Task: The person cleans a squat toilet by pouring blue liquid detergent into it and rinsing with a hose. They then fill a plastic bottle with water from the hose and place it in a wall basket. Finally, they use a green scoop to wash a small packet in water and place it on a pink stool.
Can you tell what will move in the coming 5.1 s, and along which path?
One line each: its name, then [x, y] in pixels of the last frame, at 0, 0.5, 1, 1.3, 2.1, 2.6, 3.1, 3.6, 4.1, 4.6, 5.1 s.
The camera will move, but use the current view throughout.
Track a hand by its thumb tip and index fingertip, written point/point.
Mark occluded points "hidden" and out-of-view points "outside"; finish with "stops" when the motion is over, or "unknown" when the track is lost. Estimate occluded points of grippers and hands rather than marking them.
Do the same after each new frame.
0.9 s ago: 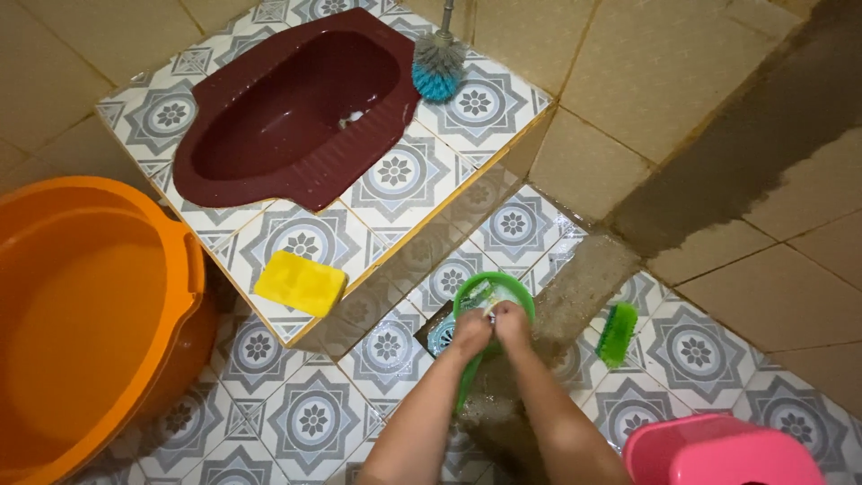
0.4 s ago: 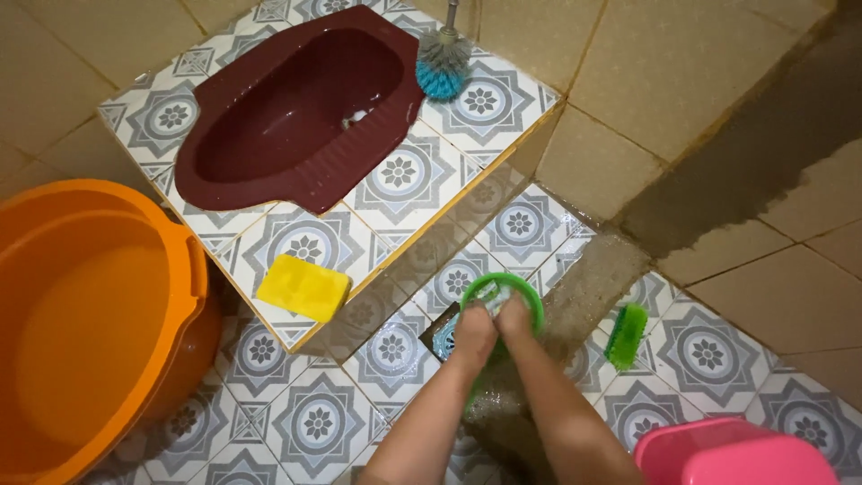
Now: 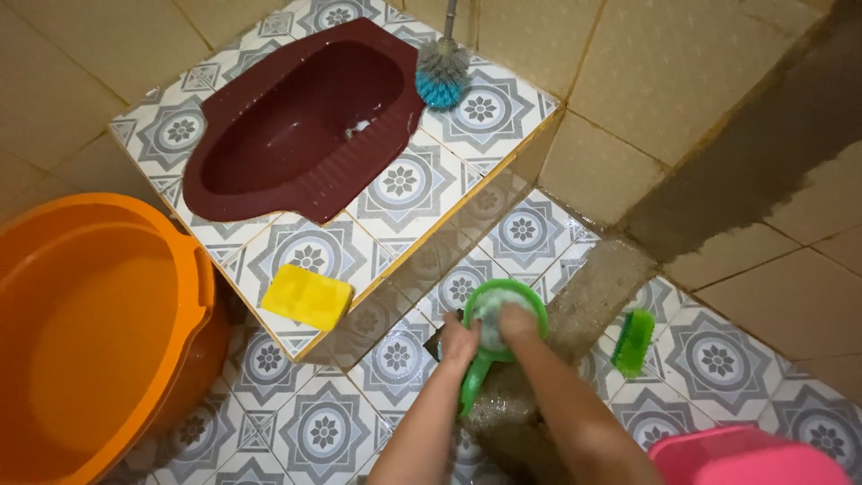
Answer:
pink plastic stool: [748, 459] [748, 459] [748, 459] [748, 459] [748, 459] outside [772, 397] [548, 143] [381, 161] [363, 161] [374, 158]
bunch of small green and white packets: hidden hidden hidden hidden [748, 396] [772, 479] [767, 366] [518, 142] [362, 156] [352, 153] [355, 150]
green water scoop: [502, 325] [505, 319] [509, 308] [509, 313] stops
left hand: [478, 321]/[460, 315] [487, 333]/[480, 331] [495, 333]/[487, 325] [497, 317]/[483, 309] [646, 391]/[642, 379] outside/[719, 461] [717, 374]/[697, 349] [542, 213]/[486, 181] [426, 207]/[386, 197] [358, 208]/[323, 189] [349, 209]/[346, 188]
right hand: [505, 311]/[504, 315] [501, 312]/[503, 313] [506, 309]/[508, 308] [518, 309]/[517, 307] [755, 389]/[762, 403] [768, 467]/outside [764, 357]/[773, 355] [516, 141]/[535, 110] [356, 161]/[360, 129] [388, 119]/[380, 115] [455, 133]/[418, 105]

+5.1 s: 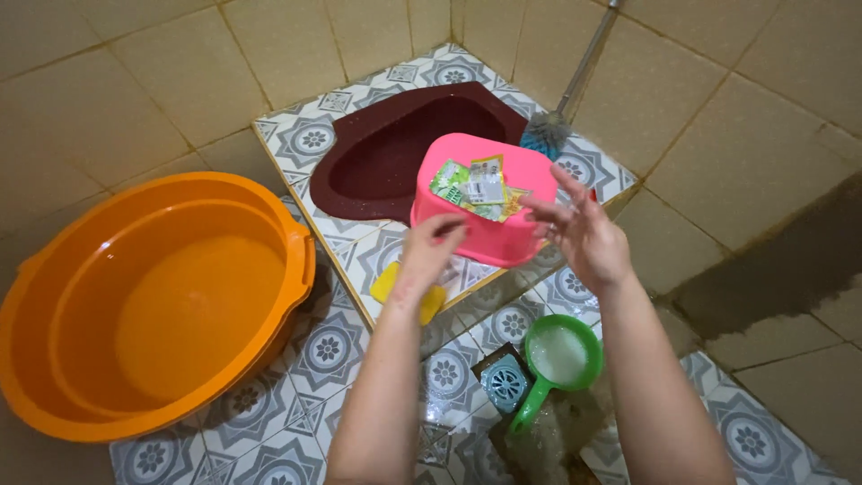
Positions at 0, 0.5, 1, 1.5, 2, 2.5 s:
left hand: [469, 237]/[466, 219] [556, 257]/[559, 257] [509, 288]/[504, 288] [487, 306]/[500, 291] [547, 387]/[514, 375] [559, 389]/[554, 401]
right hand: [591, 196]/[555, 168] [622, 246]/[565, 214] [666, 273]/[666, 255] [708, 309]/[708, 289] [675, 414]/[675, 408] outside

